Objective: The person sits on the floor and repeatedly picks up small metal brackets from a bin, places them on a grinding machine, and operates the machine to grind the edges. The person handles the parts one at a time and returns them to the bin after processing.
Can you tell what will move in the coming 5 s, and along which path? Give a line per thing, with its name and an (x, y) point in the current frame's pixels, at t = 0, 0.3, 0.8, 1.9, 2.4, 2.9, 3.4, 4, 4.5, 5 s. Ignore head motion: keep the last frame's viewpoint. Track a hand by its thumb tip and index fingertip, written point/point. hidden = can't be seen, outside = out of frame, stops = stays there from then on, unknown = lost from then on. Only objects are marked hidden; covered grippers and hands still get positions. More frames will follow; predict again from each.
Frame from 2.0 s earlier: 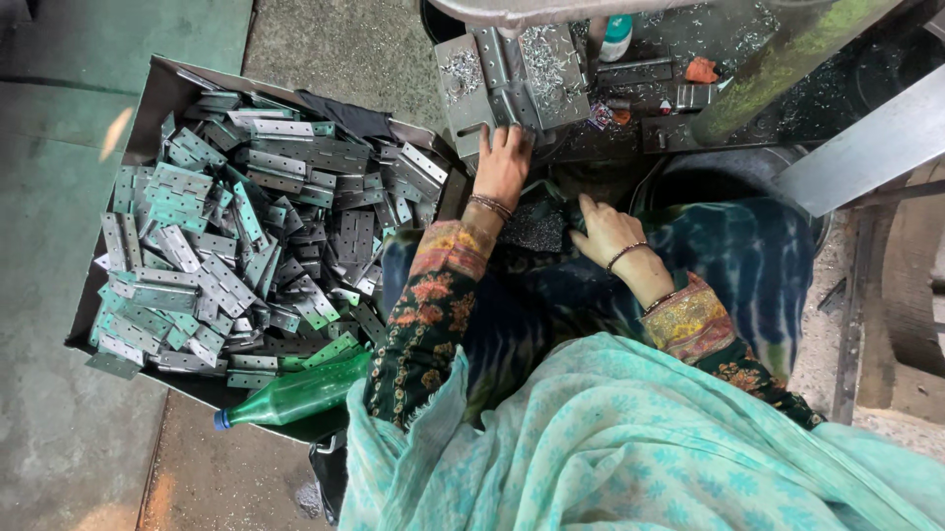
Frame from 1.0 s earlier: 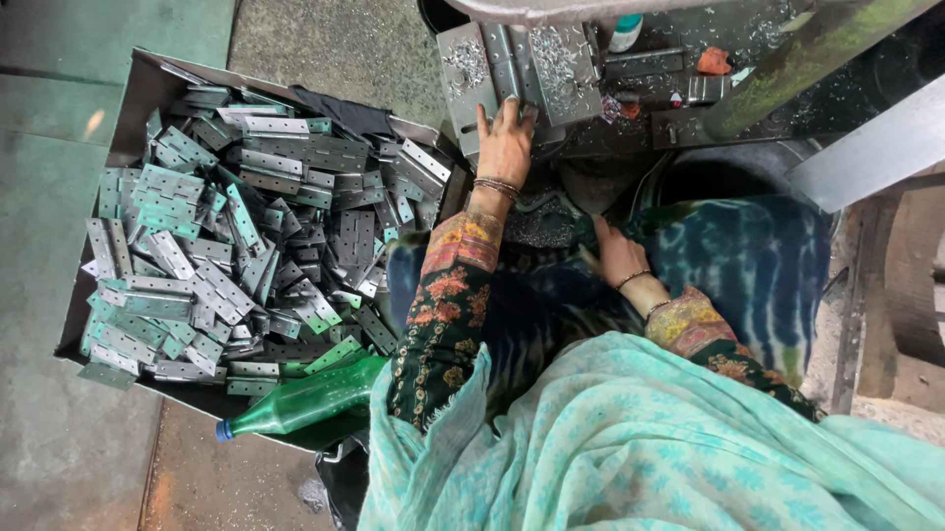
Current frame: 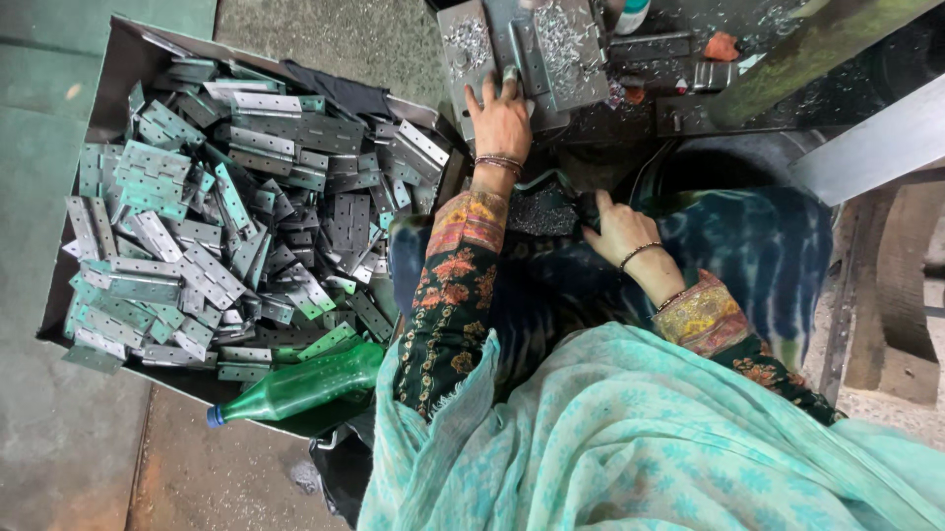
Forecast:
steel hinge with holes: (515, 56) (513, 42) (507, 37) (503, 38) (516, 108) (527, 104) (531, 114) (562, 102) (525, 94) (517, 80)
left hand: (526, 105)/(516, 95) (523, 98)/(516, 87) (510, 80)/(505, 66) (504, 86)/(499, 57) (519, 148)/(513, 126) (533, 147)/(524, 137) (514, 137)/(511, 119) (506, 118)/(490, 95) (526, 135)/(516, 117) (524, 116)/(513, 104)
right hand: (586, 233)/(603, 195) (580, 234)/(601, 200) (582, 242)/(598, 198) (585, 230)/(602, 199) (584, 228)/(602, 199) (586, 228)/(605, 186) (581, 219)/(600, 187) (593, 126)/(598, 108) (559, 166)/(546, 139) (588, 246)/(600, 200)

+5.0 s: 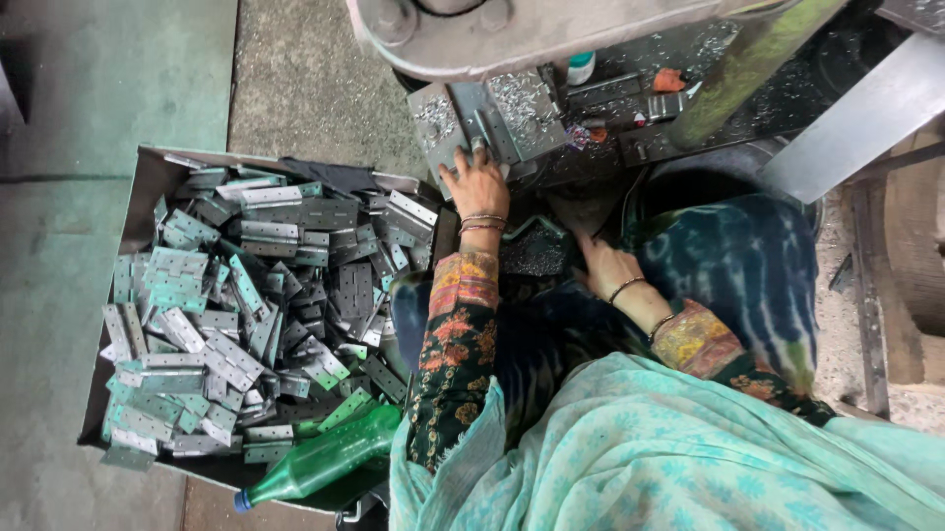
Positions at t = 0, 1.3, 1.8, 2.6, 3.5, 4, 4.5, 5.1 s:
steel hinge with holes: (486, 137) (482, 118) (480, 117) (480, 109) (475, 104) hidden hidden hidden
steel hinge with holes: (409, 214) (409, 214) (409, 214) (409, 214) (409, 214) (409, 214) (402, 215) (362, 227)
bent machine lever with dark grip: (561, 237) (565, 236) (561, 240) (568, 243) (568, 249) (530, 240) (533, 238) (547, 234)
left hand: (497, 167)/(487, 158) (492, 157)/(484, 145) (485, 151)/(481, 141) (494, 154)/(481, 135) (496, 147)/(483, 132) (396, 213)/(380, 201) (412, 230)/(376, 225) (373, 238)/(332, 227)

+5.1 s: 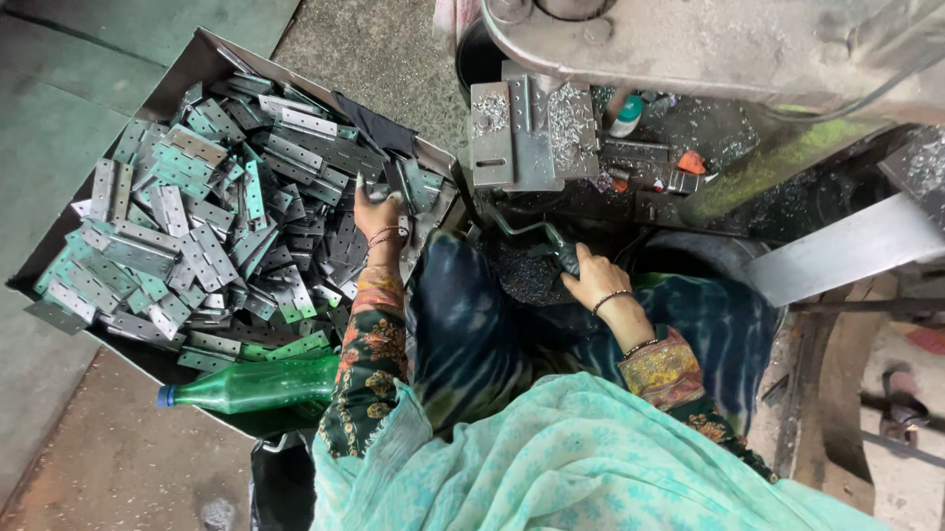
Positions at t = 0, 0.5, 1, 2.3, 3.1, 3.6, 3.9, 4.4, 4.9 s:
steel hinge with holes: (390, 183) (533, 164) (538, 162) (538, 158) (540, 151) (534, 139) (537, 137) (535, 138) (535, 127)
bent machine lever with dark grip: (561, 243) (567, 244) (566, 248) hidden (575, 266) (565, 253) (570, 266) stops
left hand: (398, 196)/(363, 172) (511, 166)/(509, 135) (543, 200)/(547, 183) (524, 199)/(526, 185) (531, 181)/(528, 173) (526, 169)/(527, 157) (526, 166)/(527, 151) (530, 174)/(528, 161) (529, 153)/(525, 139)
right hand: (565, 277)/(581, 244) (569, 281)/(587, 245) (569, 285)/(588, 248) (555, 230)/(561, 173) (571, 302)/(590, 262) (569, 295)/(591, 268) stops

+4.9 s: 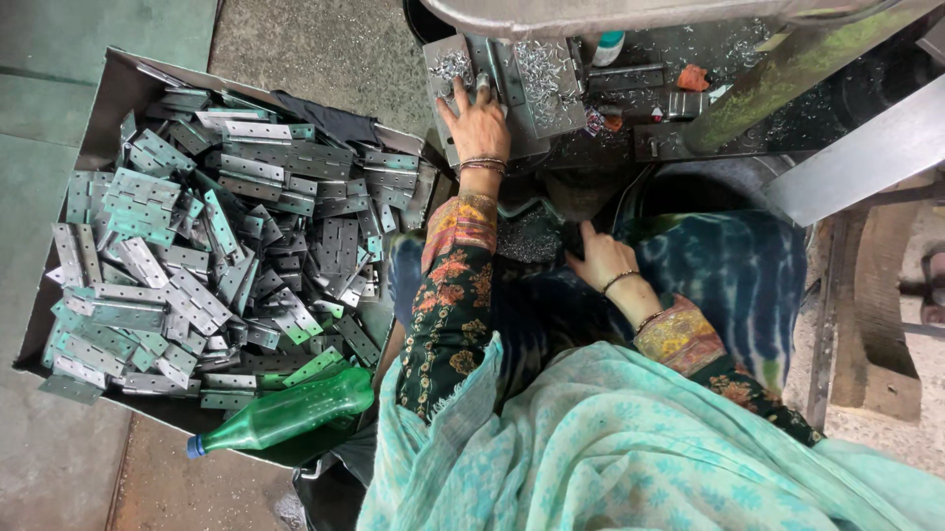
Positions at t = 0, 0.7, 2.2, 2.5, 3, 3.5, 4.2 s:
steel hinge with holes: (496, 75) (493, 59) (516, 124) (555, 111) (514, 118) (506, 110) (499, 94)
left hand: (496, 108)/(489, 92) (495, 108)/(491, 95) (509, 144)/(502, 132) (508, 134)/(511, 117) (522, 162)/(510, 132) (508, 141)/(502, 134) (511, 132)/(501, 126)
right hand: (568, 254)/(586, 222) (564, 253)/(583, 222) (563, 197)/(579, 164) (572, 137)/(586, 119) (550, 165)/(539, 139) (569, 262)/(584, 217) (565, 258)/(580, 217)

